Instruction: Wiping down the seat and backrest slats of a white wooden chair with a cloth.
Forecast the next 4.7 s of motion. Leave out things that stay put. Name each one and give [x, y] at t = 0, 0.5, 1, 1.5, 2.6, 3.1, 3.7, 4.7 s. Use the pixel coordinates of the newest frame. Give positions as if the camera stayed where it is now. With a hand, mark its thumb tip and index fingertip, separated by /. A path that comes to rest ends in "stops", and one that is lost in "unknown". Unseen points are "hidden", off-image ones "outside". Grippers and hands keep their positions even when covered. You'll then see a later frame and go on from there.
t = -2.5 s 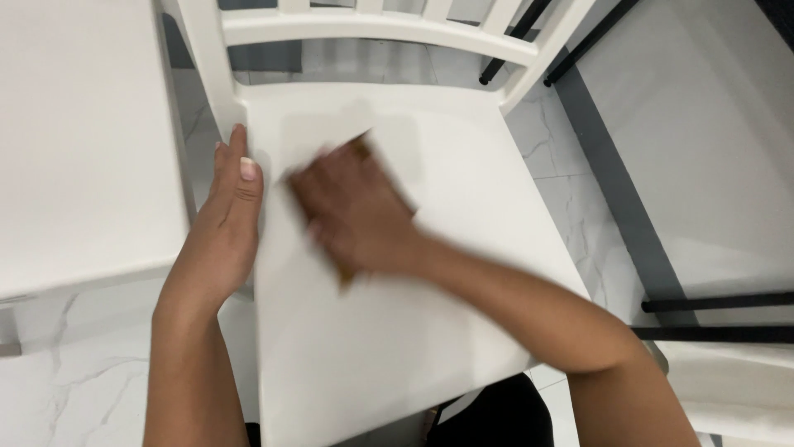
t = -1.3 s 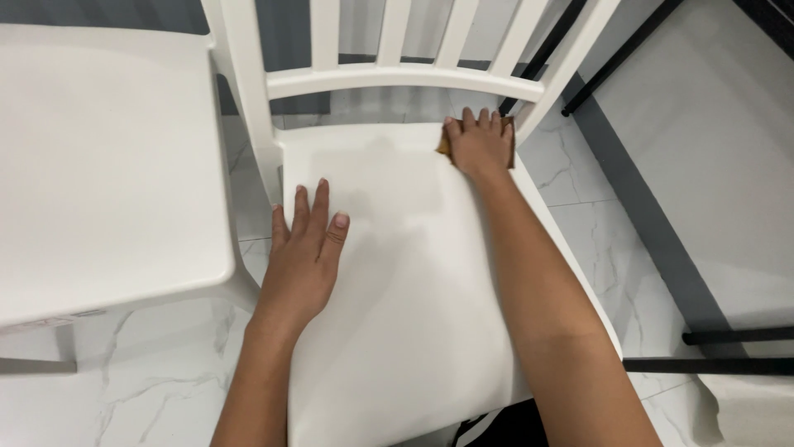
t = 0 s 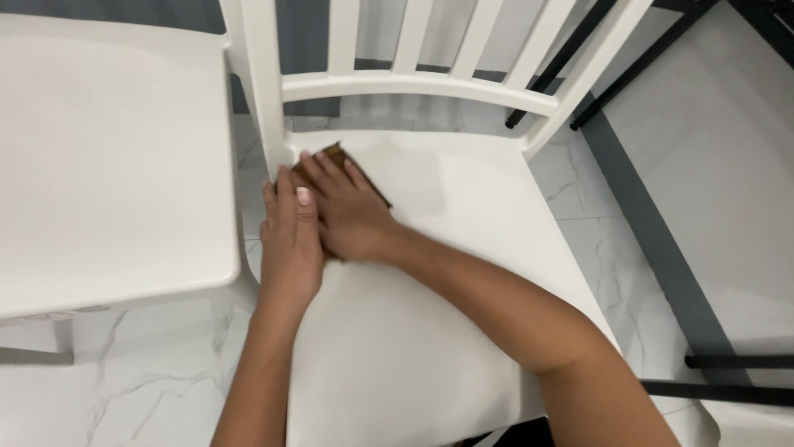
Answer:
brown cleaning cloth: [335, 192] [388, 147] [372, 296] [507, 191] [473, 108] outside outside outside
left hand: [309, 177]/[283, 155] [311, 193]/[296, 177] [314, 167]/[302, 157] [328, 169]/[312, 151] [386, 90]/[403, 112] [385, 78]/[358, 27] [364, 73]/[332, 26] [359, 75]/[330, 31]
right hand: [302, 222]/[288, 177] [352, 137]/[361, 119] [345, 335]/[333, 272] [482, 191]/[497, 155] [484, 79]/[473, 87] outside outside outside

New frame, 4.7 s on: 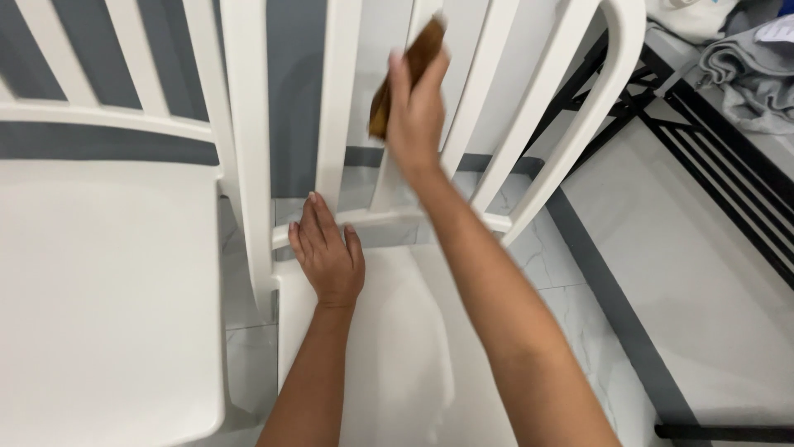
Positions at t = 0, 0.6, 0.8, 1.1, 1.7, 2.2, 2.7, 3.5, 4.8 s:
brown cleaning cloth: [402, 79] [391, 114] [399, 65] [398, 45] [384, 155] [409, 176] [430, 26] [394, 178] [444, 197]
left hand: [340, 225]/[315, 197] [339, 224]/[312, 196] [340, 223]/[313, 195] [345, 223]/[315, 194] [352, 234]/[320, 199] [354, 246]/[323, 209] stops
right hand: [399, 58]/[421, 52] [410, 77]/[395, 86] [418, 14]/[403, 34] outside/[413, 13] [398, 126]/[386, 130] [405, 174]/[424, 146] [424, 70]/[437, 22] [392, 191]/[397, 161] [434, 224]/[444, 192]

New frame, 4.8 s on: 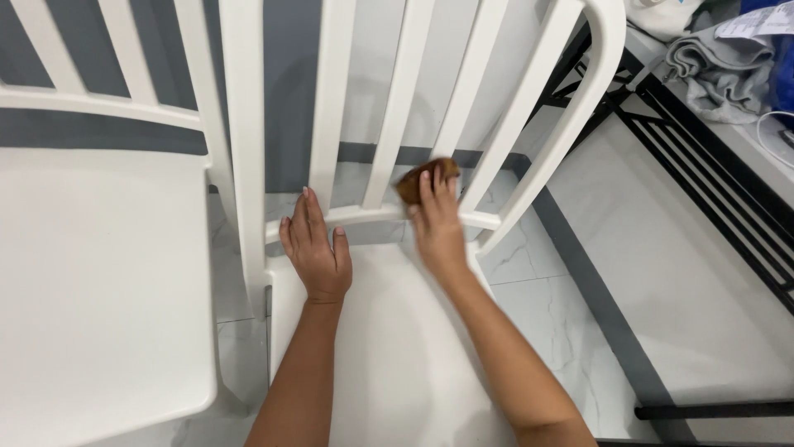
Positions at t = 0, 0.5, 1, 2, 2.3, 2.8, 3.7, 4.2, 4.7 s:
brown cleaning cloth: [426, 181] [464, 84] [419, 183] [462, 61] [460, 58] [441, 120] [447, 128] [439, 143] [422, 191]
right hand: [417, 208]/[425, 175] [448, 116]/[481, 71] [402, 202]/[429, 166] [444, 86]/[474, 39] [445, 87]/[471, 43] [442, 139]/[455, 101] [451, 117]/[450, 110] [438, 131]/[441, 123] [419, 187]/[414, 181]

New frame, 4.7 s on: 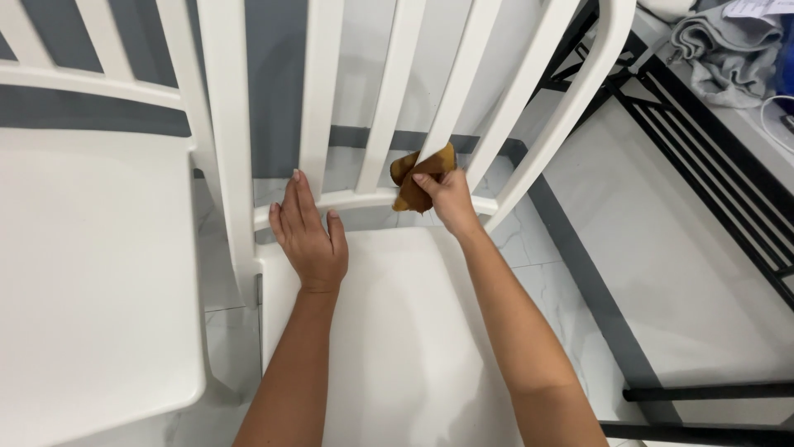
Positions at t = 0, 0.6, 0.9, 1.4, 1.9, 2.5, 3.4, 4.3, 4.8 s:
brown cleaning cloth: [421, 176] [464, 27] [424, 174] [354, 188] [367, 122] [388, 50] [371, 23] [376, 125] [470, 171]
right hand: [418, 173]/[413, 166] outside [426, 162]/[424, 157] [367, 209]/[365, 182] [373, 152]/[376, 115] [403, 58]/[412, 3] [395, 56]/outside [390, 143]/[394, 104] [479, 200]/[485, 170]

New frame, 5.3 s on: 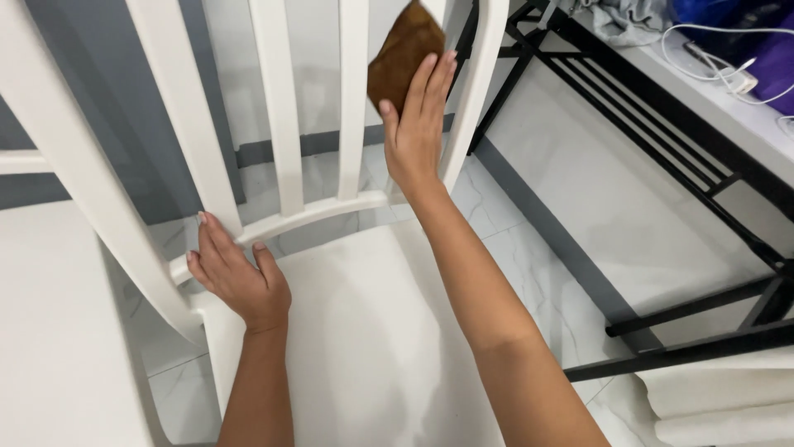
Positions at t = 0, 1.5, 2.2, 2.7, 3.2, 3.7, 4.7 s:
brown cleaning cloth: [404, 60] [385, 23] [397, 111] [404, 162] outside [416, 40] [465, 99]
right hand: [383, 103]/[430, 61] [398, 18]/outside unknown

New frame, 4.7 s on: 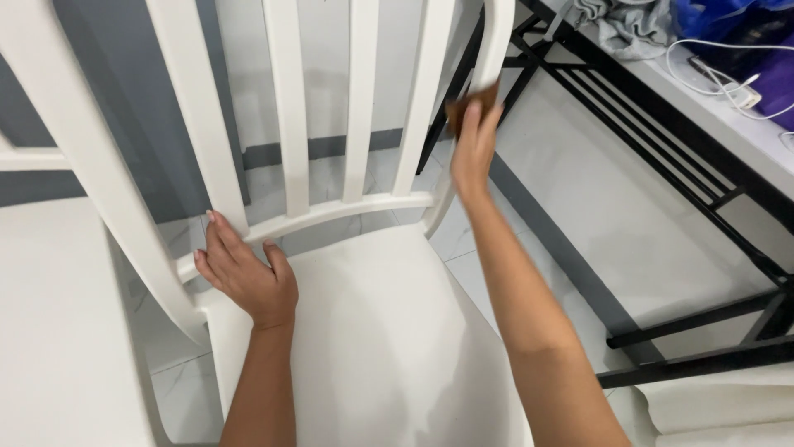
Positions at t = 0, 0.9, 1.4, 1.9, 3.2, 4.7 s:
brown cleaning cloth: [470, 109] [436, 223] [451, 177] [438, 226] outside [462, 193]
left hand: [259, 248]/[214, 219] [268, 249]/[217, 219] [267, 245]/[215, 217] [269, 251]/[217, 220] [273, 259]/[219, 225] [274, 265]/[222, 232]
right hand: [481, 104]/[487, 93] [430, 226]/[446, 196] [448, 168]/[467, 144] [432, 219]/[448, 193] outside [484, 179]/[454, 184]

